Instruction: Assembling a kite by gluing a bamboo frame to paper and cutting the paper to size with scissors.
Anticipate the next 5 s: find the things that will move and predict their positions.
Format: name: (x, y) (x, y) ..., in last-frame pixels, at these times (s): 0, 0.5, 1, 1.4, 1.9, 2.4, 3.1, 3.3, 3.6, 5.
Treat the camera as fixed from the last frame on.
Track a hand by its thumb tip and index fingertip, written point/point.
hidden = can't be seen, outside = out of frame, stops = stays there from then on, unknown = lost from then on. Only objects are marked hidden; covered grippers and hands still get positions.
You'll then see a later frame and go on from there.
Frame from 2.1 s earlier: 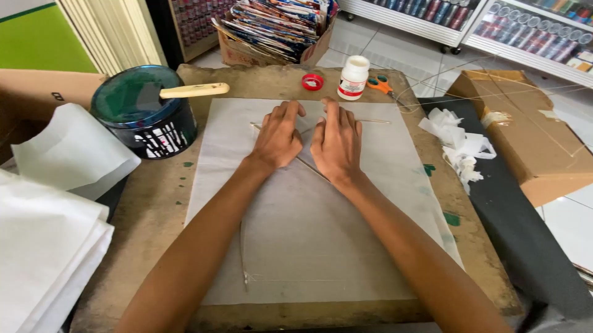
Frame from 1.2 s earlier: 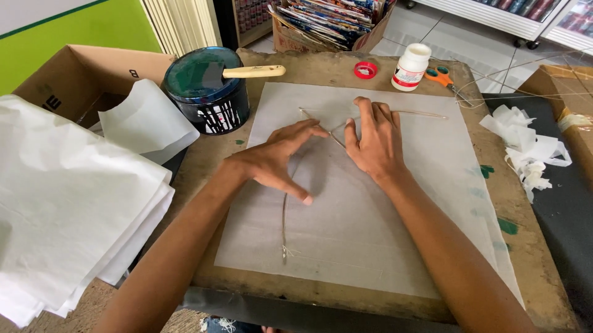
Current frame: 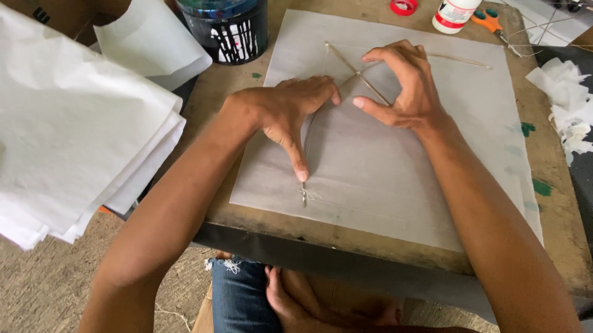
left hand: (303, 184)/(336, 108) (301, 192)/(344, 108) (303, 197)/(338, 124) (306, 194)/(342, 120) (324, 78)/(339, 71) (364, 46)/(375, 29) (373, 40)/(372, 20) (372, 38)/(364, 16) (340, 26)/(330, 3) (327, 50)/(334, 67)
right hand: (354, 103)/(365, 63) (345, 133)/(358, 67) (348, 127)/(360, 65) (373, 84)/(373, 50) (400, 55)/(393, 35) (403, 61)/(398, 33) (402, 64)/(405, 29) (402, 64)/(407, 29) (401, 66)/(406, 30) (386, 75)/(388, 34)

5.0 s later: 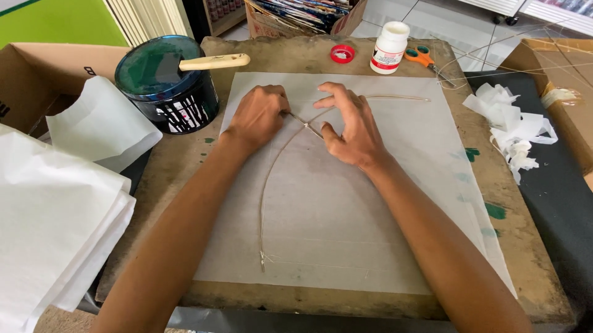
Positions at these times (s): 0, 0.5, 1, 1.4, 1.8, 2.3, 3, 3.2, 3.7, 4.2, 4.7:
left hand: (272, 106)/(282, 120) (274, 112)/(274, 119) (267, 107)/(285, 97) (269, 111)/(283, 98) (271, 115)/(287, 101) (272, 113)/(286, 103) (269, 115)/(285, 99) stops
right hand: (326, 126)/(317, 92) (318, 137)/(302, 100) (320, 144)/(298, 99) (321, 145)/(301, 97) (324, 145)/(306, 97) (325, 146)/(305, 98) (319, 144)/(304, 96) stops

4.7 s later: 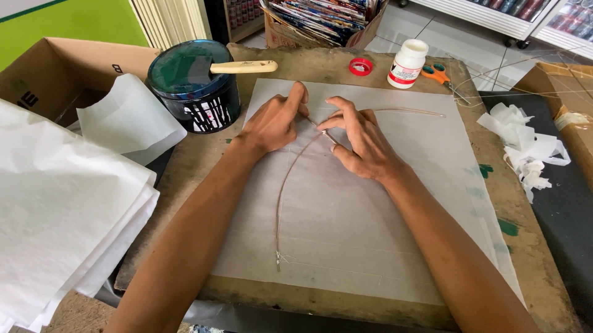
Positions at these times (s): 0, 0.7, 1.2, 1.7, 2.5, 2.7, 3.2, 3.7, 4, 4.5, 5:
bamboo kite frame with string: (333, 141) (333, 141) (341, 148) (347, 154) stops
left hand: (286, 117)/(304, 105) (284, 116)/(303, 106) (293, 120)/(318, 111) (304, 126)/(306, 129) (302, 127)/(304, 131) (303, 128)/(304, 132) (328, 139)/(309, 130) (324, 130)/(308, 128) stops
right hand: (334, 152)/(325, 104) (338, 150)/(330, 102) (359, 124)/(370, 80) (371, 112)/(389, 77) (367, 121)/(376, 92) (374, 121)/(379, 94) (406, 127)/(408, 91) (412, 126)/(409, 93) (413, 124)/(410, 92) (408, 123)/(403, 100) (389, 116)/(398, 108)

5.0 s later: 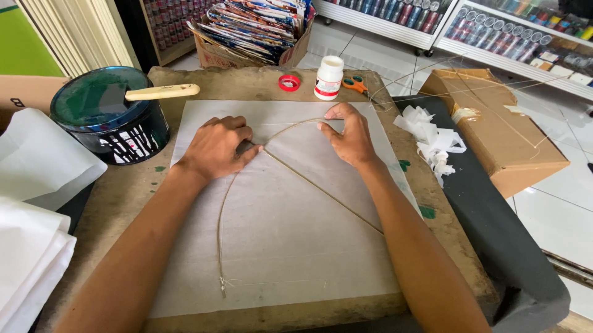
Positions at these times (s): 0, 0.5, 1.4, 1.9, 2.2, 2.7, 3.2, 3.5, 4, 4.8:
bamboo kite frame with string: (289, 167) (289, 165) (296, 171) (296, 171) (298, 171) (297, 170) (299, 172) (320, 175) stops
bamboo kite frame with string: (457, 91) (457, 91) (457, 91) (457, 91) (457, 91) (461, 96) (461, 100) (464, 105) (474, 113) (490, 110)
left hand: (258, 148)/(246, 145) (260, 149)/(247, 144) (260, 149)/(248, 141) (258, 150)/(248, 142) (258, 149)/(248, 142) (260, 151)/(249, 142) (264, 149)/(252, 141) (318, 115)/(317, 119) (361, 72)/(372, 91) (444, 85)/(444, 91)
right hand: (319, 126)/(326, 117) (310, 132)/(320, 118) (338, 117)/(347, 105) (345, 116)/(358, 100) (340, 116)/(350, 103) (338, 106)/(350, 98) (341, 107)/(353, 93) (345, 106)/(353, 89) (376, 103)/(389, 85) (445, 100)/(454, 89)

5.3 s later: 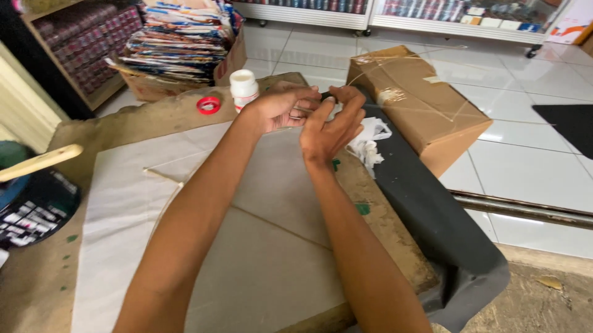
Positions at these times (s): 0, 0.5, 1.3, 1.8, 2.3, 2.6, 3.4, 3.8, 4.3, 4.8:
bamboo kite frame with string: (233, 207) (233, 207) (208, 210) (196, 210) (190, 212) (181, 210) (163, 210) (165, 209) (171, 207) (176, 206)
left hand: (322, 88)/(322, 96) (227, 177)/(225, 166) (185, 201)/(184, 179) (179, 207)/(186, 177) (155, 198)/(173, 178) (150, 201)/(169, 178) (147, 212)/(155, 198) (146, 207)/(156, 194) (156, 203)/(174, 199) (161, 205)/(179, 200)
right hand: (332, 101)/(335, 92) (309, 98)/(317, 86) (223, 204)/(212, 188) (226, 206)/(213, 206) (227, 208)/(187, 204) (223, 209)/(175, 195) (209, 207)/(174, 183) (212, 212)/(174, 183) (209, 214)/(171, 175) (213, 207)/(180, 166)

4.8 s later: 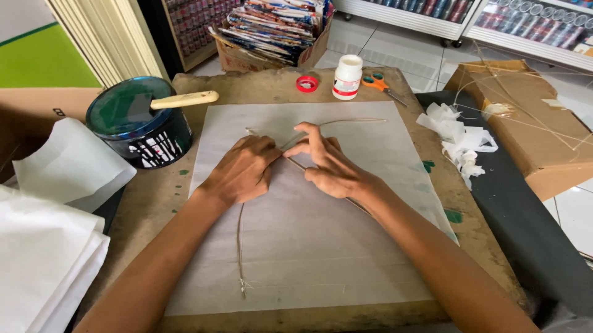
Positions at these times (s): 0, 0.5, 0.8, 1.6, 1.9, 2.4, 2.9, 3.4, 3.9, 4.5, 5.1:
bamboo kite frame with string: (298, 166) (300, 167) (300, 166) (297, 164) (297, 163) (309, 173) (309, 172) (309, 172) (310, 172) (316, 175) (322, 181)
left hand: (263, 164)/(276, 164) (263, 166)/(275, 164) (259, 164)/(278, 157) (254, 161)/(272, 147) (257, 164)/(271, 153) (270, 164)/(272, 150) (277, 166)/(275, 147) (277, 164)/(277, 147) (279, 165)/(278, 146) (282, 165)/(284, 149) (284, 169)/(287, 151)
right hand: (313, 178)/(293, 133) (319, 174)/(297, 132) (316, 170)/(301, 132) (309, 168)/(300, 135) (307, 169)/(298, 137) (322, 162)/(316, 143) (340, 160)/(334, 161) (356, 143)/(341, 124) (349, 141)/(345, 135) (359, 134)/(359, 142) (361, 132)/(364, 141)

